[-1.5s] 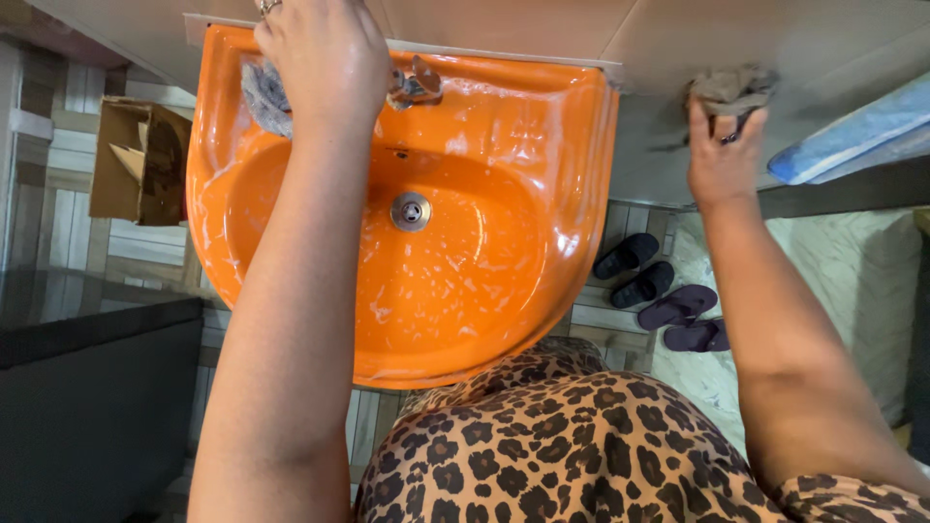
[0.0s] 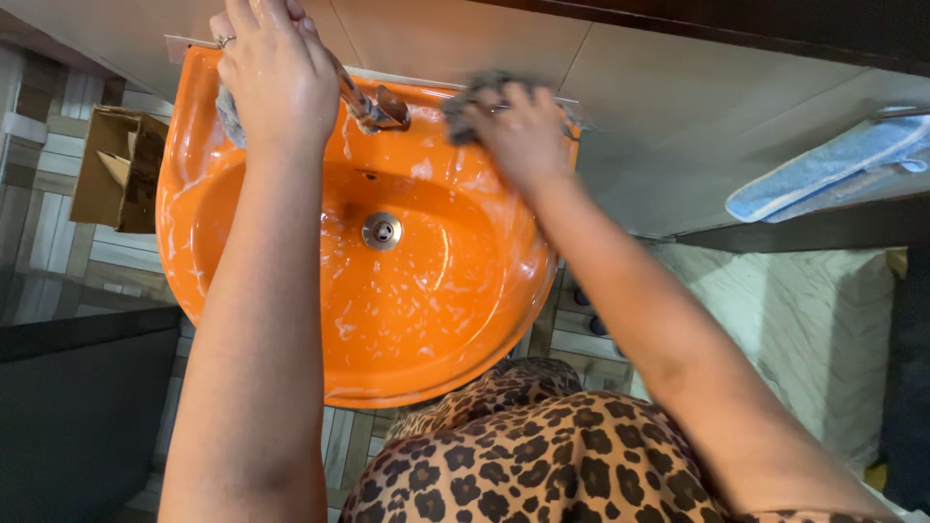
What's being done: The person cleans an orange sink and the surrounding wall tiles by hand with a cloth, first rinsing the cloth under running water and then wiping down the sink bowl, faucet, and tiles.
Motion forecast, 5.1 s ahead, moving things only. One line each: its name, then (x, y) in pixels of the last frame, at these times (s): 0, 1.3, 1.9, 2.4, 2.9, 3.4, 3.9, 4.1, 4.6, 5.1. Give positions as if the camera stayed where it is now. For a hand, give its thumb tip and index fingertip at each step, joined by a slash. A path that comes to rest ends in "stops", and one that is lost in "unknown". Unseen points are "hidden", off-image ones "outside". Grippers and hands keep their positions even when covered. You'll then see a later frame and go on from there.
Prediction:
grey-brown cleaning cloth: (480, 102) (567, 114) (703, 75) (613, 171) (512, 137) (544, 140) (647, 78) (599, 140) (519, 223) (491, 214)
left hand: (301, 29)/(288, 8) (321, 23)/outside (303, 22)/(285, 10) (287, 28)/(273, 21) (285, 32)/(272, 21) (286, 27)/(272, 28) (418, 150)/(388, 141) (454, 240)/(433, 226) (531, 260)/(500, 205) (495, 285)/(451, 228)
right hand: (490, 131)/(471, 108) (570, 136)/(571, 129) (702, 131)/(682, 111) (614, 192)/(612, 184) (531, 120)/(518, 104) (577, 140)/(572, 118) (620, 117)/(603, 96) (617, 174)/(596, 164) (530, 172)/(519, 163) (483, 211)/(479, 165)

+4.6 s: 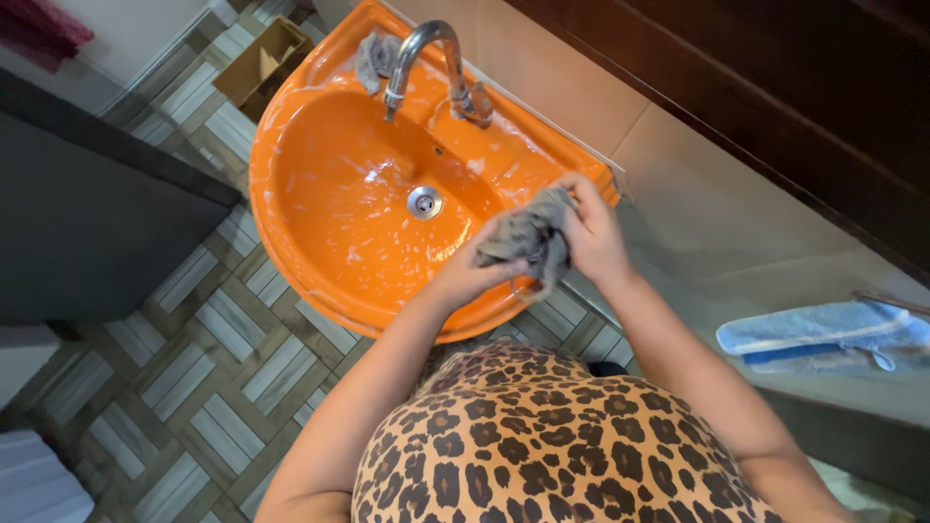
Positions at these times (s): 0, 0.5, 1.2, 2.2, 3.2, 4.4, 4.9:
grey-brown cleaning cloth: (529, 238) (511, 222) (568, 166) (502, 129) (519, 144) (489, 183) (548, 204)
left hand: (521, 269)/(521, 216) (482, 272)/(474, 213) (417, 277)/(410, 261) (406, 276)/(407, 267) stops
right hand: (559, 205)/(555, 194) (506, 215)/(523, 179) (504, 188)/(525, 149) (477, 169)/(492, 130) (508, 176)/(516, 147) (506, 213)/(498, 208) (527, 238)/(541, 230)

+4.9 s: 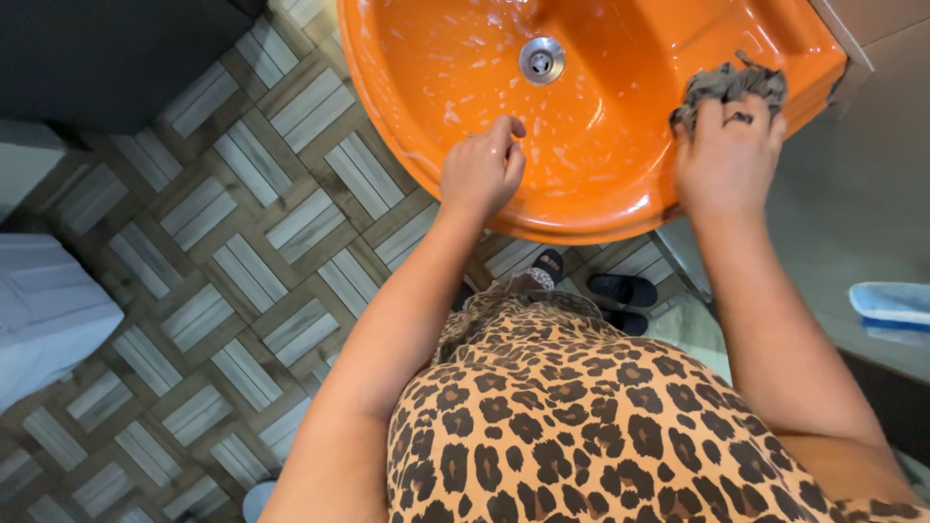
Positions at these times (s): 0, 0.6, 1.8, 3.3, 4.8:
grey-brown cleaning cloth: (729, 90) (519, 209) (428, 146) (526, 230) (774, 72)
left hand: (516, 149)/(515, 134) (452, 145)/(449, 130) (384, 216)/(377, 197) (491, 310)/(483, 286) (554, 282)/(551, 252)
right hand: (681, 131)/(704, 123) (532, 268)/(506, 246) (442, 201)/(414, 170) (533, 258)/(530, 235) (749, 98)/(804, 79)

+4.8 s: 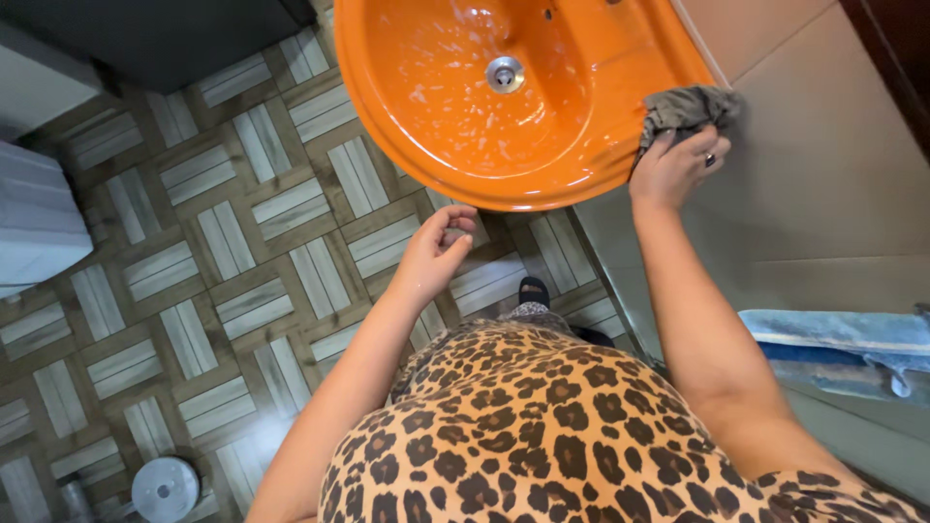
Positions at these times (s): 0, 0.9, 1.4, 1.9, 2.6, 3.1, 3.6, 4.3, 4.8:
grey-brown cleaning cloth: (686, 112) (547, 152) (455, 193) (388, 96) (401, 149) (127, 321) outside outside outside
left hand: (467, 242)/(471, 216) (413, 262)/(417, 239) (414, 263)/(411, 244) (421, 262)/(413, 244) (290, 299)/(282, 281) (84, 394)/(96, 370) outside outside outside
right hand: (665, 131)/(709, 122) (538, 185)/(541, 162) (438, 211)/(444, 194) (381, 118)/(387, 88) (379, 132)/(394, 135) (95, 290)/(94, 319) outside outside outside

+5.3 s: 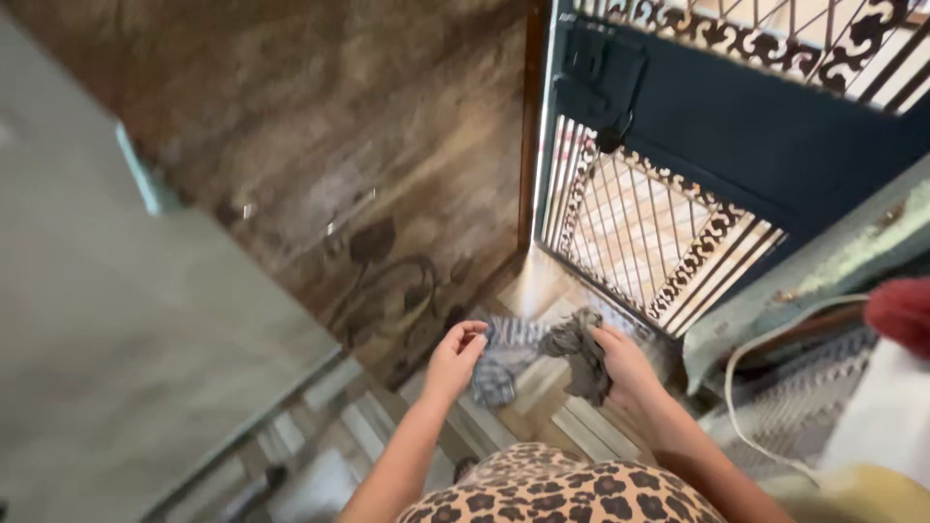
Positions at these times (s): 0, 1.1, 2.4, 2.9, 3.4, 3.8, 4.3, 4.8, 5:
grey-brown cleaning cloth: (580, 350) (621, 140) (614, 123) (618, 174) (647, 266) (729, 389) outside hidden hidden
dark metal grille door: (705, 138) (702, 145) (713, 137) (682, 123) (682, 123) (682, 123) (682, 123) hidden hidden
sliding door bolt: (586, 51) (584, 64) (576, 57) (584, 20) (584, 20) hidden hidden hidden hidden
left hand: (483, 338)/(486, 327) (598, 91)/(579, 71) (572, 91)/(559, 84) (555, 55)/(559, 58) (530, 104)/(542, 113) (607, 185)/(628, 194) outside outside unknown
right hand: (593, 329)/(580, 328) (631, 129)/(623, 126) (625, 112)/(613, 110) (636, 166)/(628, 159) (674, 259)/(666, 247) (764, 392)/(752, 369) outside unknown

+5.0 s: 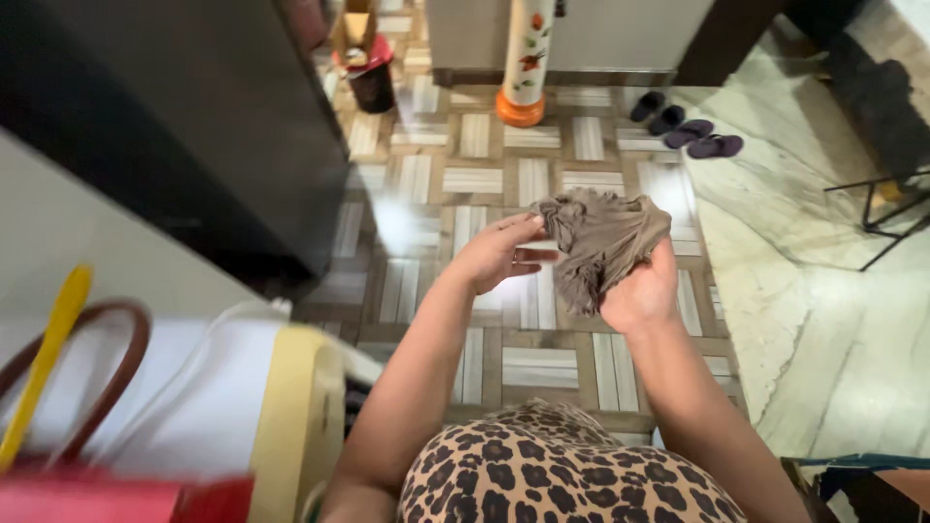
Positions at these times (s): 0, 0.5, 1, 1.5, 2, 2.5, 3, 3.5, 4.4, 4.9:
grey-brown cleaning cloth: (600, 244) (624, 116) (581, 7) outside outside outside outside outside outside outside
left hand: (534, 221)/(550, 231) (562, 91)/(571, 93) (539, 8)/(537, 20) outside outside outside outside outside outside outside
right hand: (659, 217)/(605, 201) (684, 95)/(652, 89) outside outside outside outside outside outside outside outside

